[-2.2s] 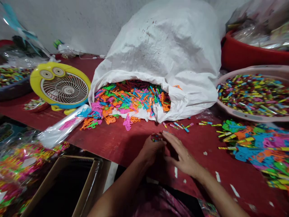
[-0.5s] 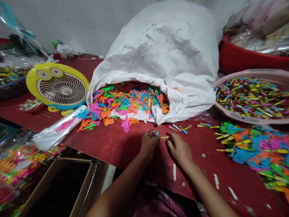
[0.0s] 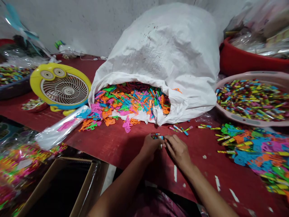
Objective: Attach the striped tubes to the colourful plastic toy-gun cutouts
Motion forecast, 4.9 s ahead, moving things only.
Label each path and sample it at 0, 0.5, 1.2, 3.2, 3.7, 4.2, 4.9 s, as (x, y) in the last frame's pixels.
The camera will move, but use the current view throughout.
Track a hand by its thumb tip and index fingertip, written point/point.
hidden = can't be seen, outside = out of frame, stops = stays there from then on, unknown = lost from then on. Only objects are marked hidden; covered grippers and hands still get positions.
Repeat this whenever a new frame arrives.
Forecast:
bundle of striped tubes: (157, 137) (153, 135) (155, 137) hidden hidden (109, 131) (137, 145)
pink and blue striped tube: (173, 128) (172, 128) (164, 142) hidden hidden hidden hidden
left hand: (164, 142)/(163, 140) (164, 139)/(161, 135) (166, 141)/(160, 134) unknown
right hand: (167, 142)/(162, 139) (175, 142)/(170, 130) (165, 144)/(162, 139) (107, 97)/(102, 88) unknown

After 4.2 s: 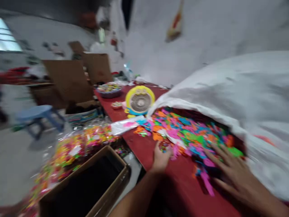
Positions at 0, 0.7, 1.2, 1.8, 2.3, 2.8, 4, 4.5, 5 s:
bundle of striped tubes: (164, 146) (195, 182) (224, 210) outside outside outside (227, 199) (232, 206) outside
pink and orange toy-gun cutouts: hidden (225, 195) outside outside outside outside hidden hidden hidden
left hand: (179, 148)/(170, 143) (213, 191)/(199, 179) outside/(228, 200) outside outside outside outside/(246, 215) outside/(242, 208) outside
right hand: (211, 173)/(203, 156) (235, 205)/(230, 198) outside outside outside outside unknown

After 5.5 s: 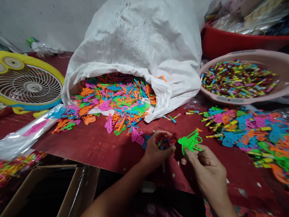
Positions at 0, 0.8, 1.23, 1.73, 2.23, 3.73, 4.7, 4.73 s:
bundle of striped tubes: (164, 141) (164, 142) (163, 142) (166, 144) (129, 134) (158, 138) (160, 142) (160, 142)
green toy-gun cutouts: (190, 142) (184, 143) (185, 145) (182, 143) (215, 121) stops
blue and pink toy-gun cutouts: (146, 141) (146, 141) (146, 141) (146, 141) (146, 141) (184, 147) stops
left hand: (179, 148)/(171, 137) (174, 148)/(169, 139) (174, 149)/(169, 139) (172, 152)/(171, 142) (141, 134)/(138, 133) (174, 146)/(165, 141) (178, 154)/(167, 145) (178, 155)/(168, 145)
right hand: (186, 151)/(187, 147) (182, 152)/(184, 148) (182, 154)/(184, 150) (177, 149)/(177, 150) (212, 128)/(215, 119) (184, 151)/(181, 147) (183, 154)/(181, 157) (183, 154)/(181, 157)

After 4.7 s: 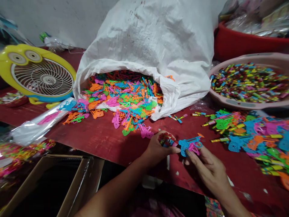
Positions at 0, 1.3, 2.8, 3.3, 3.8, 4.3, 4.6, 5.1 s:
bundle of striped tubes: (167, 140) (134, 137) (166, 140) (166, 143) (168, 143) (139, 137) (139, 136) (152, 137)
blue and pink toy-gun cutouts: (190, 146) (238, 133) (239, 144) (239, 144) (239, 144) hidden hidden hidden
pink toy-gun cutouts: (146, 131) (146, 131) (189, 139) (188, 145) (186, 144) (229, 143) stops
blue toy-gun cutouts: hidden hidden (146, 125) (146, 125) (146, 125) (146, 125) (146, 125) (171, 141)
left hand: (185, 153)/(174, 143) (146, 137)/(144, 139) (177, 145)/(171, 139) (181, 153)/(172, 145) (177, 151)/(172, 147) (147, 138)/(143, 134) (148, 135)/(145, 135) (161, 138)/(158, 137)
right hand: (189, 153)/(187, 156) (231, 124)/(231, 121) (187, 142)/(185, 140) (187, 148)/(184, 145) (182, 144)/(179, 142) (189, 125)/(187, 123) (147, 124)/(152, 130) (176, 140)/(176, 145)

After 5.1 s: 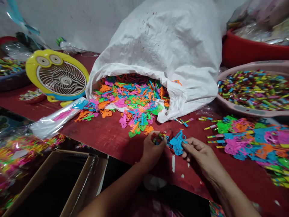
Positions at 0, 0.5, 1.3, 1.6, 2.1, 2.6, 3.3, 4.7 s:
bundle of striped tubes: (158, 138) (171, 140) (173, 143) (174, 146) (171, 144) (145, 133) (154, 134) (165, 140)
blue toy-gun cutouts: (177, 143) (201, 142) (198, 144) (199, 147) (196, 144) hidden hidden hidden
orange and blue toy-gun cutouts: (148, 130) (148, 130) (148, 130) (148, 130) (148, 130) (148, 130) (175, 147) (188, 142)
left hand: (168, 140)/(164, 139) (183, 143)/(176, 140) (189, 150)/(188, 154) (192, 157)/(185, 154) (186, 150)/(178, 146) (155, 131)/(154, 133) (167, 134)/(162, 132) (176, 143)/(172, 138)
right hand: (182, 142)/(182, 147) (194, 146)/(192, 151) (193, 149)/(191, 156) (193, 152)/(192, 160) (195, 145)/(192, 156) (208, 140)/(203, 132) (182, 152)/(176, 145) (187, 146)/(189, 145)

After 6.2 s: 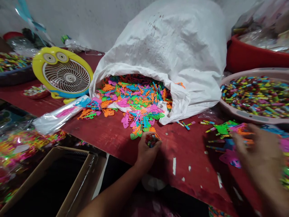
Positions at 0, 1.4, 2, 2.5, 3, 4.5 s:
bundle of striped tubes: (151, 140) (168, 143) (168, 144) (174, 150) (160, 139) (165, 139)
orange toy-gun cutouts: (153, 131) (189, 157) (191, 144) (191, 141) hidden (215, 130)
green and blue toy-gun cutouts: (146, 125) (146, 125) (146, 125) (146, 125) (146, 125) (190, 145)
left hand: (161, 141)/(155, 136) (183, 148)/(176, 145) (183, 148)/(176, 145) (181, 151)/(178, 149) (169, 142)/(166, 140) (178, 140)/(174, 145)
right hand: (214, 134)/(213, 128) (191, 157)/(185, 148) (186, 150)/(184, 157) (192, 144)/(189, 155) (204, 134)/(201, 127) (188, 146)/(188, 148)

